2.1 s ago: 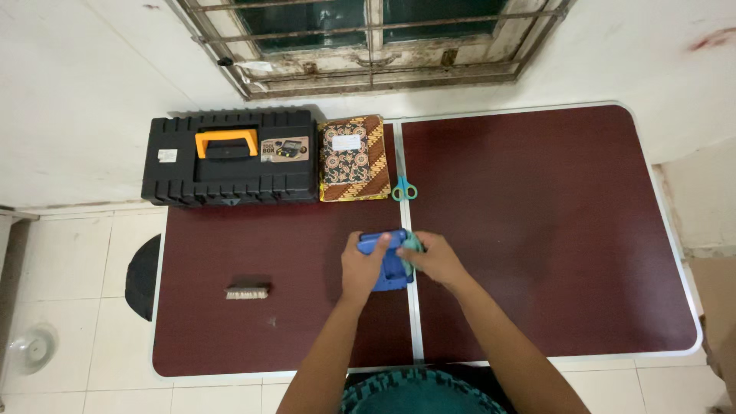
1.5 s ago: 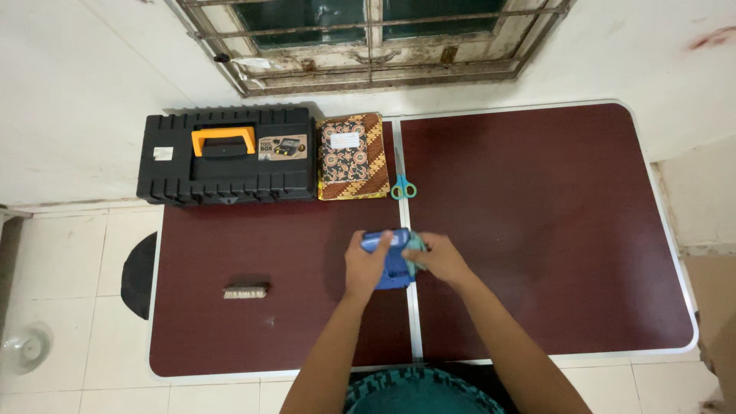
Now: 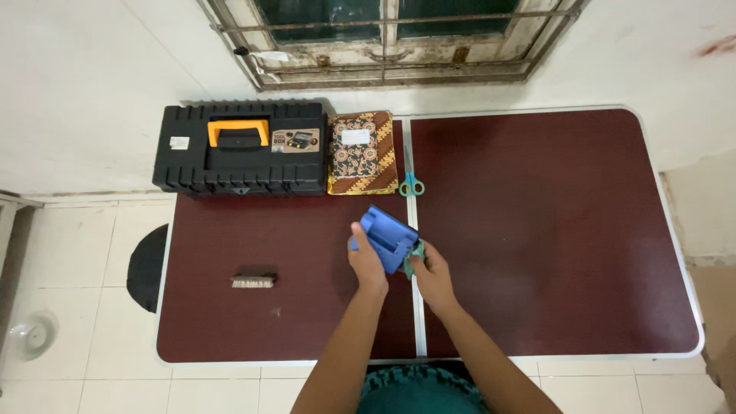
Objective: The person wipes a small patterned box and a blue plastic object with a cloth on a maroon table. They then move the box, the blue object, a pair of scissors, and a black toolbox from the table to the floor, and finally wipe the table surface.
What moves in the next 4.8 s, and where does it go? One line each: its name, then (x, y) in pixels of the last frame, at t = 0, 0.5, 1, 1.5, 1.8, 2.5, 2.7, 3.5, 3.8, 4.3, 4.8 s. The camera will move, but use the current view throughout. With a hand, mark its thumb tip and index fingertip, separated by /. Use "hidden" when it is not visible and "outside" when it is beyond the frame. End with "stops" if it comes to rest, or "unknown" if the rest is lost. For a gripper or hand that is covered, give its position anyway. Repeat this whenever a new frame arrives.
blue hole punch: (385, 239) (392, 235) (398, 260) (403, 263) (406, 267) (406, 258) (404, 251) stops
green cloth: (413, 256) (404, 260) (405, 247) (408, 244) (405, 257) (401, 252) (396, 280) (414, 233) (413, 269) (410, 276) (419, 277)
left hand: (354, 226)/(372, 225) (398, 227)/(397, 226) (380, 236)/(409, 241) (393, 239)/(411, 244) (393, 246)/(406, 248) (388, 240)/(400, 248) (381, 237)/(393, 244) (379, 243)/(394, 249) stops
right hand: (412, 254)/(408, 241) (411, 273)/(409, 249) (410, 259)/(408, 242) (410, 257)/(405, 240) (412, 270)/(405, 253) (407, 268)/(402, 250) (401, 288)/(396, 274) (421, 244)/(417, 227) (420, 281)/(414, 264) (418, 290)/(410, 272) (424, 289)/(416, 271)

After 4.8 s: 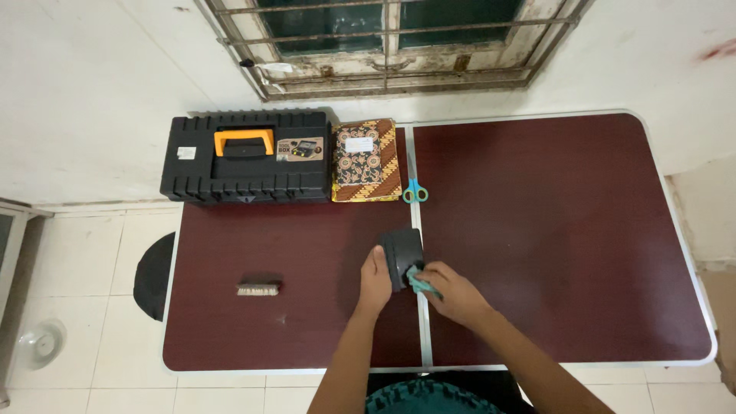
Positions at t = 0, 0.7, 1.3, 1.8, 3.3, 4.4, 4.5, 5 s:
blue hole punch: (401, 258) (415, 269) (419, 266) (428, 261) (452, 162) (444, 132) stops
green cloth: (420, 281) (426, 267) (445, 285) (488, 259) stops
left hand: (377, 246)/(395, 254) (391, 253)/(404, 259) (400, 255)/(398, 247) (435, 276)/(414, 252) (443, 168)/(428, 162) (388, 243)/(384, 233) (365, 264)/(360, 250) (266, 298)/(248, 272)
right hand: (425, 292)/(416, 275) (437, 279)/(425, 262) (452, 297)/(444, 278) (442, 250)/(432, 254) (464, 167)/(472, 162) (405, 229)/(410, 212) (390, 251)/(395, 234) (307, 300)/(312, 270)

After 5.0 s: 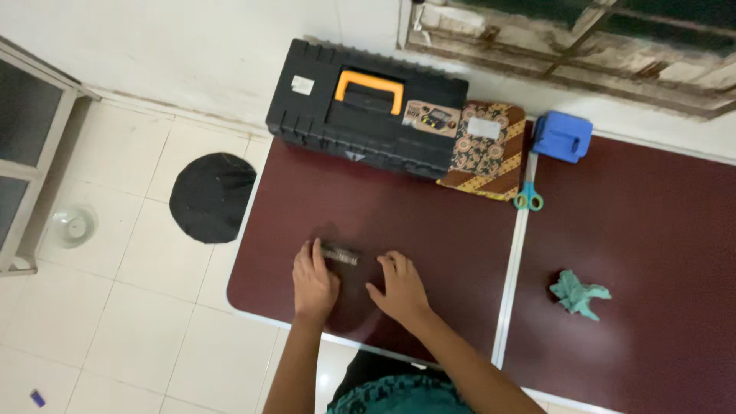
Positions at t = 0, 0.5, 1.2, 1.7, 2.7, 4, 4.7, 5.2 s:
small wooden brush: (339, 254) (368, 277) (497, 259) (552, 203) (534, 188) (553, 170) stops
left hand: (328, 272)/(318, 241) (357, 289)/(352, 272) (459, 272)/(462, 251) (505, 227)/(510, 208) (503, 225)/(506, 201) (405, 286)/(400, 261) (365, 318)/(371, 290) (340, 297)/(339, 274)
right hand: (370, 286)/(381, 256) (372, 289)/(380, 262) (495, 272)/(508, 252) (551, 216)/(562, 195) (546, 203)/(551, 186) (463, 293)/(470, 272) (455, 303)/(468, 285) (435, 275)/(446, 264)

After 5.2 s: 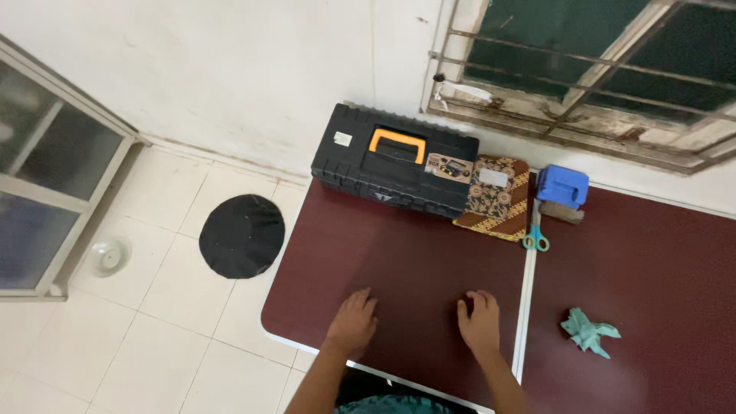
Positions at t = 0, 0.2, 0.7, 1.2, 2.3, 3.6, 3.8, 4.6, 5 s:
black toolbox with orange handle: (394, 160) (394, 160) (397, 150) (386, 162) (342, 245) (265, 306) (263, 320) (289, 347) (298, 334)
left hand: (374, 318)/(372, 298) (350, 293)/(350, 274) (319, 176)/(308, 156) (328, 145)/(307, 140) (280, 238)/(258, 231) (207, 316)/(189, 300) (209, 327)/(193, 310) (240, 347)/(224, 328) (255, 336)/(238, 320)
right hand: (460, 302)/(470, 293) (449, 265)/(462, 258) (457, 195)/(480, 197) (447, 186)/(467, 200) (409, 262)/(426, 276) (330, 324)/(346, 334) (327, 339)/(345, 342) (344, 375)/(355, 382) (350, 355)/(362, 368)

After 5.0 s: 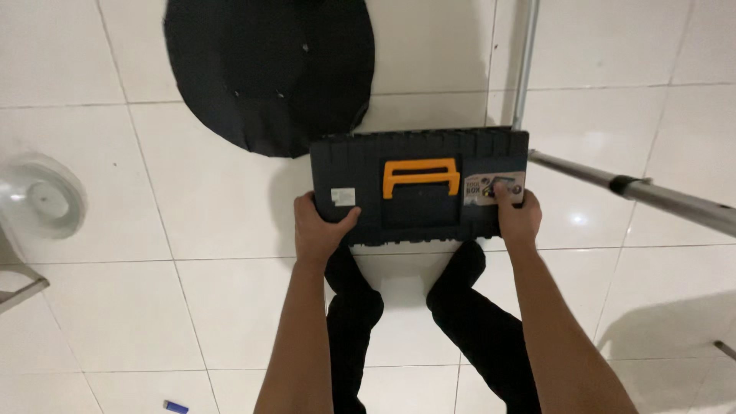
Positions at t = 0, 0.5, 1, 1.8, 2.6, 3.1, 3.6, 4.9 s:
black toolbox with orange handle: (419, 186) (410, 204) (375, 224) stops
left hand: (357, 212)/(314, 197) (355, 230)/(311, 213) (352, 237)/(320, 208) outside/(364, 365) outside/(629, 386) outside outside outside
right hand: (497, 186)/(509, 193) (488, 205)/(507, 207) (447, 232)/(473, 220) (431, 357)/(441, 331) outside/(700, 383) outside outside outside

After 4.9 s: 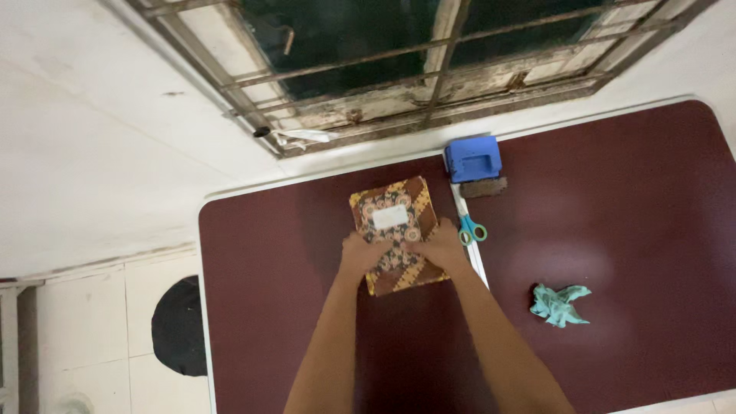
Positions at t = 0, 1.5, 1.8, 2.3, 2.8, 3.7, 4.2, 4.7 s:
stack of batik-patterned notebooks: (399, 235) outside outside outside (260, 376) (302, 332) (298, 354) (298, 354)
left hand: (390, 245)/(373, 242) outside outside outside (222, 386)/(214, 370) (265, 342)/(249, 329) (248, 374)/(238, 359) outside
right hand: (401, 247)/(426, 226) outside outside outside (235, 385)/(257, 366) (282, 340)/(295, 327) (278, 377)/(289, 364) outside

